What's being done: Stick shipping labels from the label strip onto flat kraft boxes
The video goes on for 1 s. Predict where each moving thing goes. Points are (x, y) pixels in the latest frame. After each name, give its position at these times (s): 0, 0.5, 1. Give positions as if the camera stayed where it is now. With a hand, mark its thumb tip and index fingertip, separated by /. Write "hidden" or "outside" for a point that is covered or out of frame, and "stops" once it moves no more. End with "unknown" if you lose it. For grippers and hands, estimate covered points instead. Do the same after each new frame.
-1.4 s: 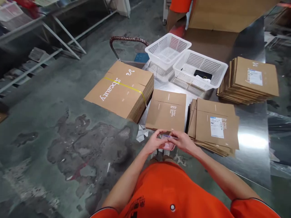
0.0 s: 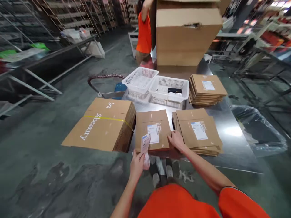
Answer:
shipping label strip: (145, 151) (170, 160) (163, 161)
flat kraft box: (152, 129) (199, 132) (198, 133)
left hand: (141, 158)/(143, 156) (174, 162)/(171, 167) (162, 156)/(161, 159)
right hand: (170, 138)/(171, 137) (208, 138)/(210, 130) (164, 154)/(164, 156)

